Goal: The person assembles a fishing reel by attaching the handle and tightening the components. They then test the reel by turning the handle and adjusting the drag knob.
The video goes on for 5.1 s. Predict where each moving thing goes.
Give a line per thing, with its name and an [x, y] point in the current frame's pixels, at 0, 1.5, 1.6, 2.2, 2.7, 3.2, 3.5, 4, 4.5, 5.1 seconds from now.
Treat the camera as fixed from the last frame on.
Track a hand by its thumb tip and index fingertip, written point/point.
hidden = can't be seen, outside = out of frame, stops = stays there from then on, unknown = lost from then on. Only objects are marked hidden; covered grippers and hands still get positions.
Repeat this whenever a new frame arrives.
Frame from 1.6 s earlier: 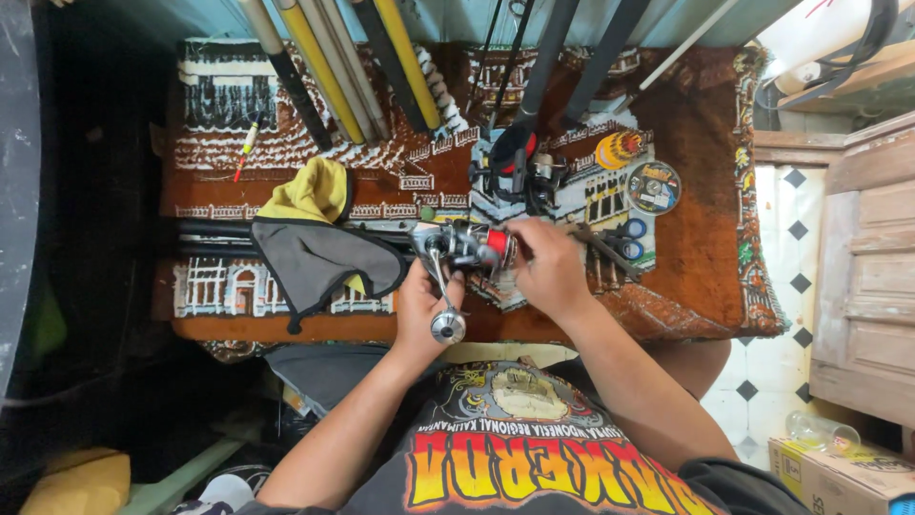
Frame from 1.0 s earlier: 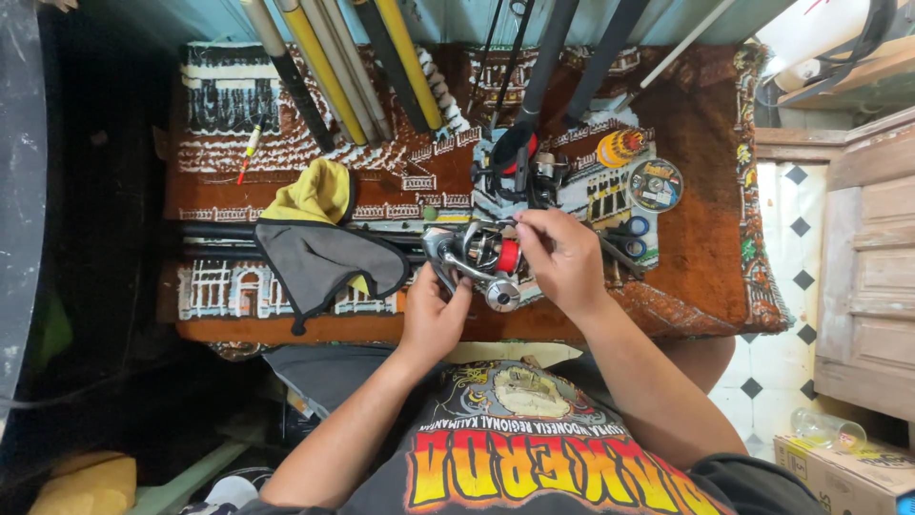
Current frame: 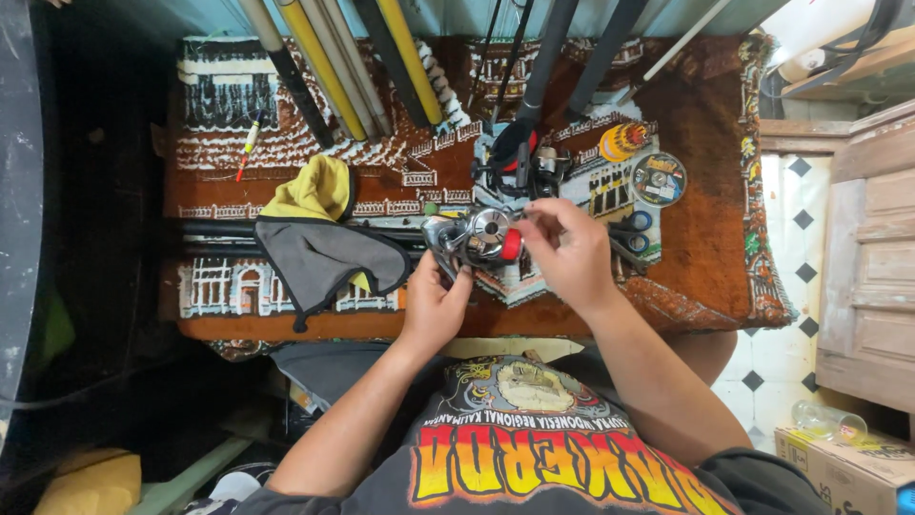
left hand: [464, 268]/[459, 273] [465, 267]/[459, 273] [460, 268]/[456, 275] [477, 274]/[475, 267] [453, 253]/[450, 249] [475, 270]/[466, 272] [458, 255]/[452, 257] [474, 270]/[471, 271] [458, 248]/[451, 257] [464, 260]/[458, 264]
right hand: [518, 222]/[522, 217] [534, 220]/[514, 213] [524, 235]/[506, 223] [529, 221]/[533, 212] [486, 275]/[497, 273] [528, 225]/[522, 220] [485, 276]/[497, 272] [533, 219]/[530, 217] [491, 263]/[494, 259] [498, 262]/[502, 256]

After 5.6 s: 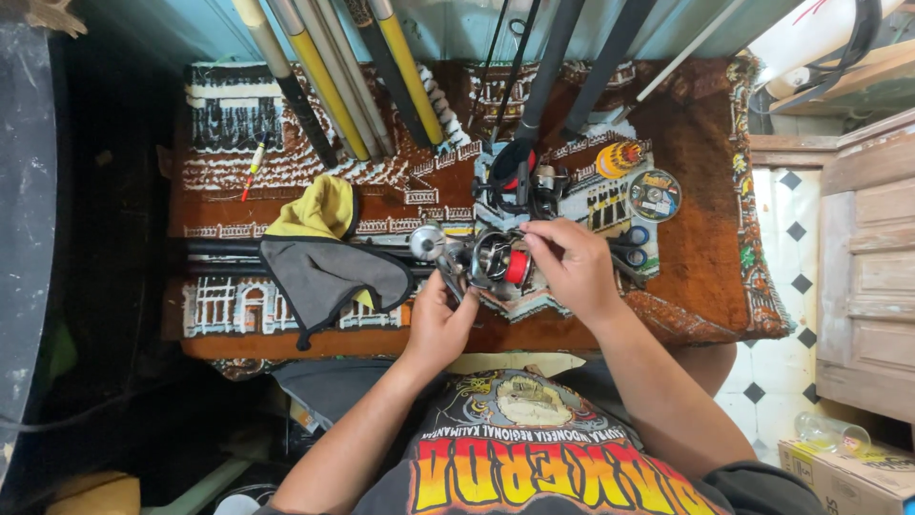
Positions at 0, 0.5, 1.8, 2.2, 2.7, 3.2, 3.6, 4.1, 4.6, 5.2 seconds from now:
silver spinning reel with red line: [483, 262] [469, 249] [469, 258] [473, 259] [467, 253] [479, 263] [474, 259] [478, 267] [484, 269] [479, 260]
right hand: [523, 236]/[518, 232] [495, 286]/[498, 285] [490, 281]/[499, 265] [520, 258]/[525, 256] [487, 299]/[495, 292] [513, 262]/[510, 259] [511, 274]/[517, 272] [509, 281]/[504, 263] [527, 248]/[531, 245] [496, 304]/[503, 298]

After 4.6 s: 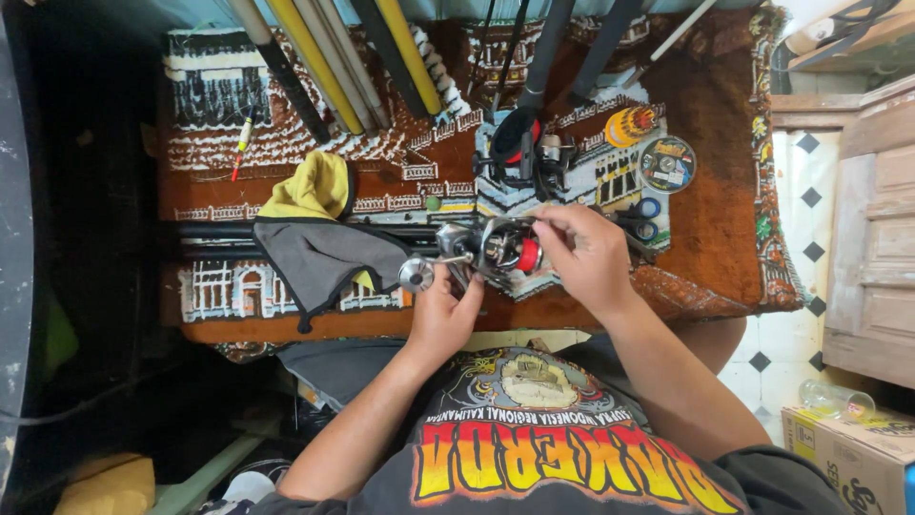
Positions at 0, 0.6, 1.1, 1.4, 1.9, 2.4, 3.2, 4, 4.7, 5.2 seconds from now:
silver spinning reel with red line: [488, 248] [482, 238] [487, 249] [486, 251] [490, 249] [490, 251] [519, 258] [508, 267] stops
left hand: [482, 277]/[471, 279] [472, 268]/[467, 276] [479, 272]/[475, 279] [470, 279]/[477, 293] [479, 279]/[494, 302] [498, 291]/[535, 293] [487, 328]/[470, 280] [481, 323]/[471, 319] [483, 314]/[470, 313] [473, 296]/[461, 298]
right hand: [533, 225]/[537, 222] [500, 284]/[508, 278] [539, 225]/[542, 222] [540, 255]/[542, 241] [491, 318]/[490, 285] [503, 308]/[499, 294] [540, 316]/[529, 314] [552, 274]/[541, 307] [548, 276]/[552, 320] [546, 279]/[552, 326]

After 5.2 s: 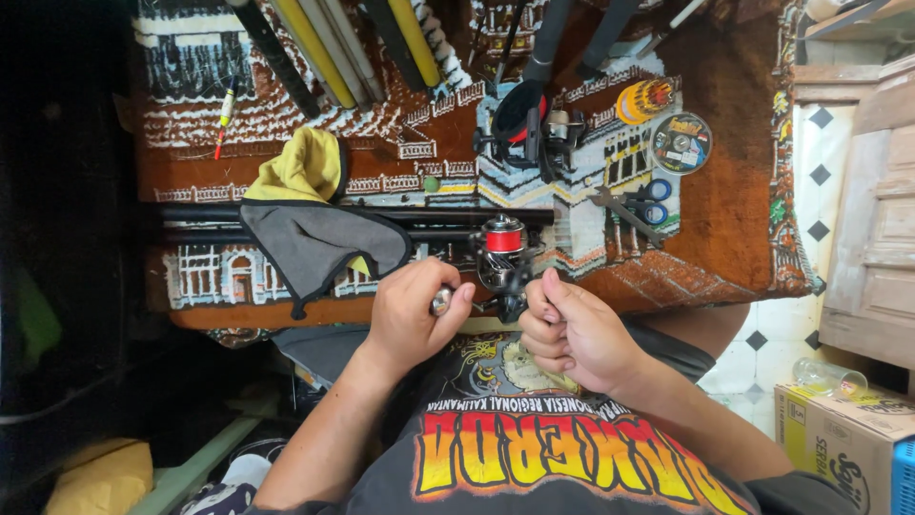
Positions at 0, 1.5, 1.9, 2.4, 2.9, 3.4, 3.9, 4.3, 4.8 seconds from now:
silver spinning reel with red line: [505, 260] [515, 258] [518, 256] [523, 252] [528, 245] [523, 239] [514, 251] stops
left hand: [471, 286]/[458, 288] [453, 261]/[443, 267] [457, 262]/[446, 265] [461, 273]/[451, 274] [467, 296]/[457, 294] [479, 318]/[470, 321] [490, 317]/[482, 320] [488, 304]/[479, 305] [481, 285]/[469, 285]
right hand: [548, 265]/[554, 316] [558, 264]/[567, 315] [562, 260]/[571, 312] [570, 255]/[580, 306] [582, 236]/[592, 287] [577, 226]/[586, 275] [558, 234]/[566, 282] [552, 240]/[561, 287] [547, 247]/[557, 292]

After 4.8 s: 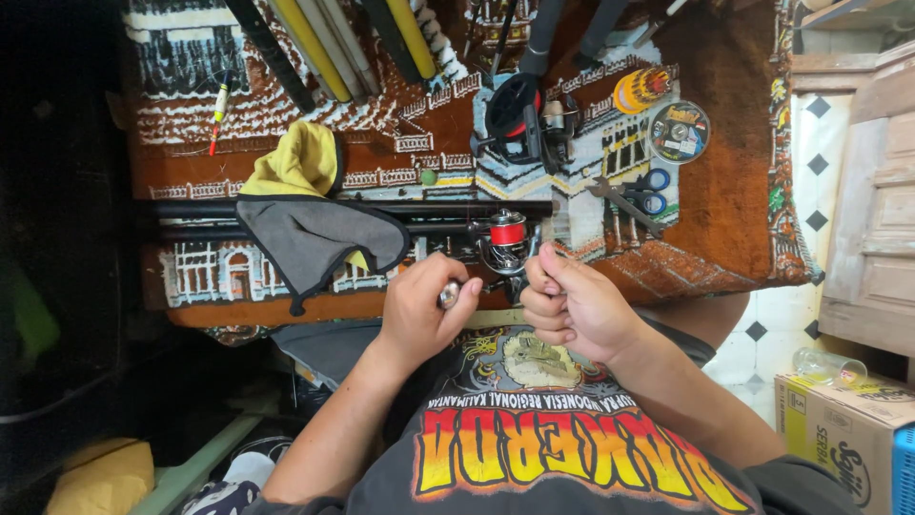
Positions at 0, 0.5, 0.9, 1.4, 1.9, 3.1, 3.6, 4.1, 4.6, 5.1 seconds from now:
left hand: [479, 282]/[466, 283] [477, 275]/[446, 238] [498, 290]/[496, 278] [495, 282]/[499, 286] [494, 277]/[500, 287] [476, 270]/[493, 299] stops

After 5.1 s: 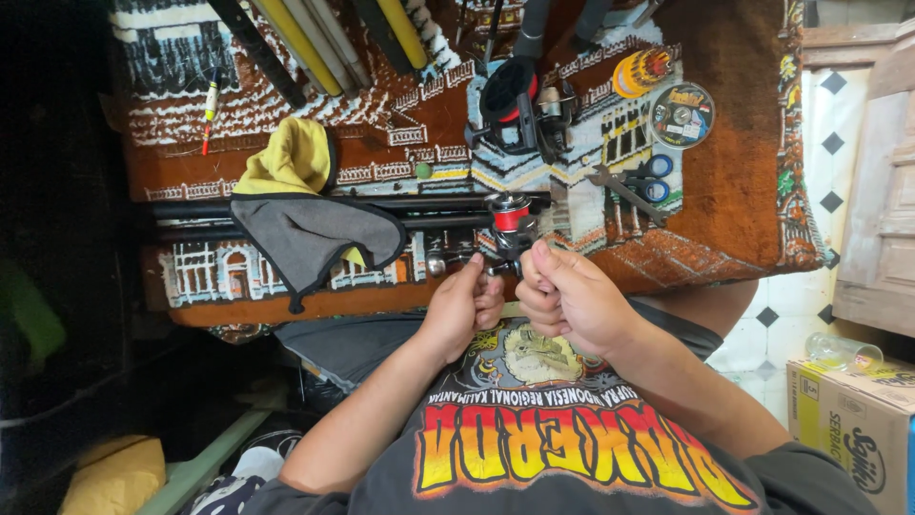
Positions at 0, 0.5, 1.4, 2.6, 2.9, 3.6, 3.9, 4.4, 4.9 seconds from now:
silver spinning reel with red line: [510, 236] [519, 230] [515, 229] [516, 227] [514, 226] [508, 230] [510, 231] [505, 230] [519, 217]
left hand: [478, 257]/[496, 294] [499, 280]/[489, 254] [500, 280]/[496, 290] [514, 322]/[492, 272] [499, 314]/[503, 269] [489, 270]/[485, 261] [480, 253]/[473, 250] [462, 250]/[462, 251] [478, 291]/[483, 276]
right hand: [539, 239]/[547, 287] [547, 233]/[555, 282] [544, 233]/[553, 281] [543, 232]/[551, 279] [544, 230]/[551, 277] [535, 240]/[544, 286] [530, 245]/[541, 289] [537, 241]/[549, 287] [557, 219]/[567, 267]

